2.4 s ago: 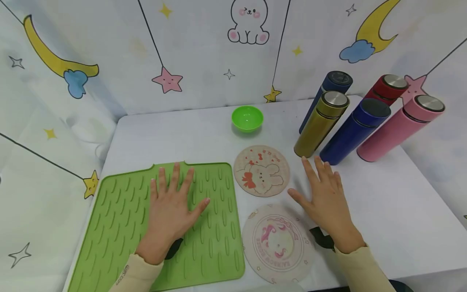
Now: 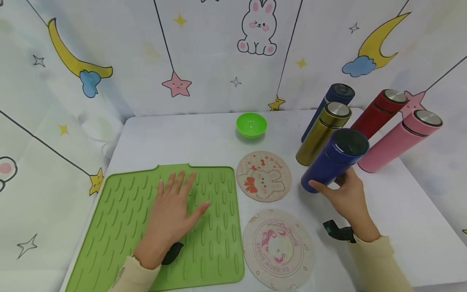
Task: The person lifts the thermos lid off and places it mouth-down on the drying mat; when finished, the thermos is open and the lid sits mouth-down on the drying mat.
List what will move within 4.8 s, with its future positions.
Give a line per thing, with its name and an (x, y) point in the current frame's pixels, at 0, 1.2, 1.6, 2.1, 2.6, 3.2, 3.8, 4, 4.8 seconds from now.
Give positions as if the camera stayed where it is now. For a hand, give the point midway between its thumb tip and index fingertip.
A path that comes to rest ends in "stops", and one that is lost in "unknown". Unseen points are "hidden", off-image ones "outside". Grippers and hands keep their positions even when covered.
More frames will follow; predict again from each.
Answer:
royal blue thermos body: (328, 166) (261, 192) (252, 198) (253, 183) (252, 210) (252, 199) (255, 206) (253, 217) (259, 183)
blue lid with black top: (348, 146) (259, 175) (249, 197) (250, 180) (247, 213) (249, 198) (251, 206) (247, 219) (248, 180)
left hand: (202, 188) (262, 175) (261, 194) (260, 178) (263, 210) (261, 201) (261, 210) (261, 223) (259, 181)
right hand: (323, 169) (254, 190) (254, 197) (260, 181) (255, 205) (257, 192) (256, 204) (252, 213) (260, 181)

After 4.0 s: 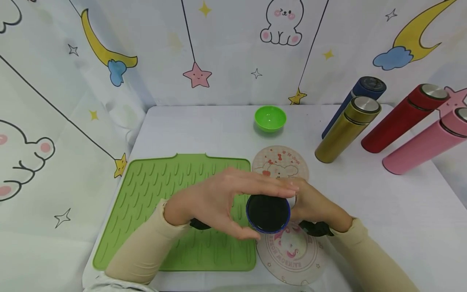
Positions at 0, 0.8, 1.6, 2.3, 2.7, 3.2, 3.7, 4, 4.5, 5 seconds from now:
royal blue thermos body: (269, 211) (276, 178) (273, 190) (287, 182) (302, 178) (331, 172) (374, 171) (408, 173) (448, 181) (459, 185)
blue lid with black top: (268, 212) (269, 173) (271, 187) (269, 182) (243, 179) (208, 175) (168, 173) (150, 175) (148, 177) (146, 177)
left hand: (278, 218) (277, 176) (278, 188) (277, 184) (250, 182) (213, 177) (172, 172) (154, 174) (151, 175) (150, 174)
right hand: (268, 207) (277, 176) (275, 186) (281, 185) (298, 182) (327, 179) (367, 176) (399, 179) (441, 184) (461, 188)

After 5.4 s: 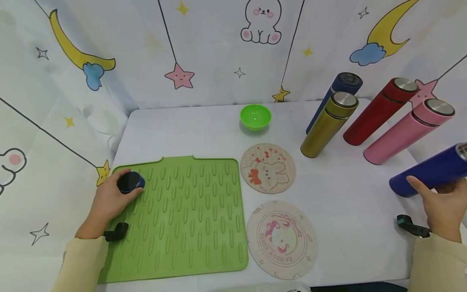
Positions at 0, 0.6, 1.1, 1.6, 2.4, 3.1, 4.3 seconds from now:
royal blue thermos body: (431, 172) (417, 173) stops
pink thermos body: (401, 137) (401, 137) (401, 137) (401, 137) (395, 142) (347, 155) (246, 199)
pink lid with steel top: (436, 111) (436, 111) (436, 111) (436, 111) (429, 117) (373, 130) (237, 197)
left hand: (135, 180) (132, 176) (128, 173) (148, 174) (151, 172) (178, 171) (255, 198)
right hand: (434, 174) (445, 183) (407, 166) (398, 143) (397, 140) (345, 157) (251, 205)

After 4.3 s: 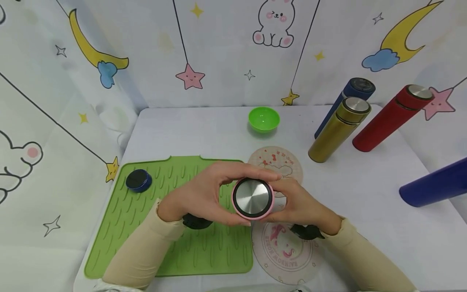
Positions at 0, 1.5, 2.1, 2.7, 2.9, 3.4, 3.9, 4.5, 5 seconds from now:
pink thermos body: (255, 201) (259, 212) (273, 178) (266, 204) (266, 213) (267, 193) (271, 181) (274, 183) (293, 175)
pink lid with steel top: (252, 198) (257, 212) (257, 178) (264, 200) (264, 211) (265, 189) (263, 177) (248, 177) (223, 174)
left hand: (264, 200) (269, 218) (267, 183) (270, 202) (274, 215) (273, 193) (272, 178) (255, 179) (230, 174)
right hand: (258, 207) (265, 210) (269, 179) (266, 202) (265, 207) (270, 189) (271, 181) (272, 184) (290, 181)

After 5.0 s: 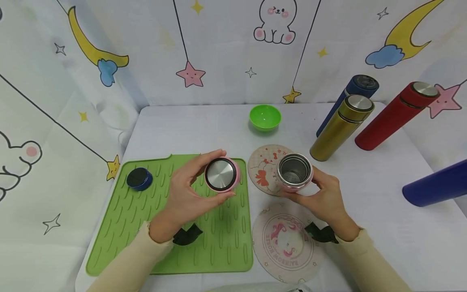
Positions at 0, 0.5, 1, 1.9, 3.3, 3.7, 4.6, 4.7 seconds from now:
pink thermos body: (294, 174) (332, 163) (367, 158) (405, 157) (419, 149) stops
pink lid with steel top: (222, 174) (200, 171) (190, 174) (183, 180) (178, 175) stops
left hand: (230, 174) (207, 170) (196, 173) (189, 178) (182, 172) stops
right hand: (291, 181) (330, 169) (365, 162) (397, 160) (419, 150) (420, 151) (398, 161) (393, 157)

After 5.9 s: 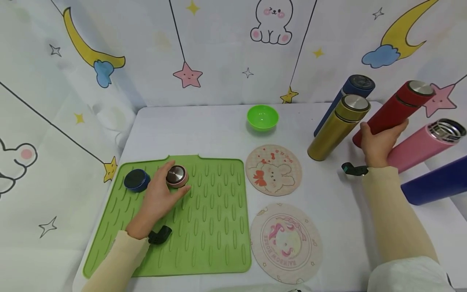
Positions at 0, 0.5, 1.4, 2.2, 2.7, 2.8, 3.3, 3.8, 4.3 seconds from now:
red thermos body: (387, 117) (386, 117) (372, 156) (303, 163) (267, 191) (266, 195) (266, 201) (267, 182) (270, 194)
red lid with steel top: (417, 92) (416, 92) (408, 134) (327, 142) (278, 165) (275, 171) (264, 188) (265, 171) (271, 184)
left hand: (181, 176) (180, 176) (184, 173) (239, 177) (273, 167) (275, 172) (278, 194) (279, 177) (283, 193)
right hand: (389, 117) (390, 117) (374, 156) (303, 170) (269, 193) (268, 197) (266, 208) (271, 185) (271, 197)

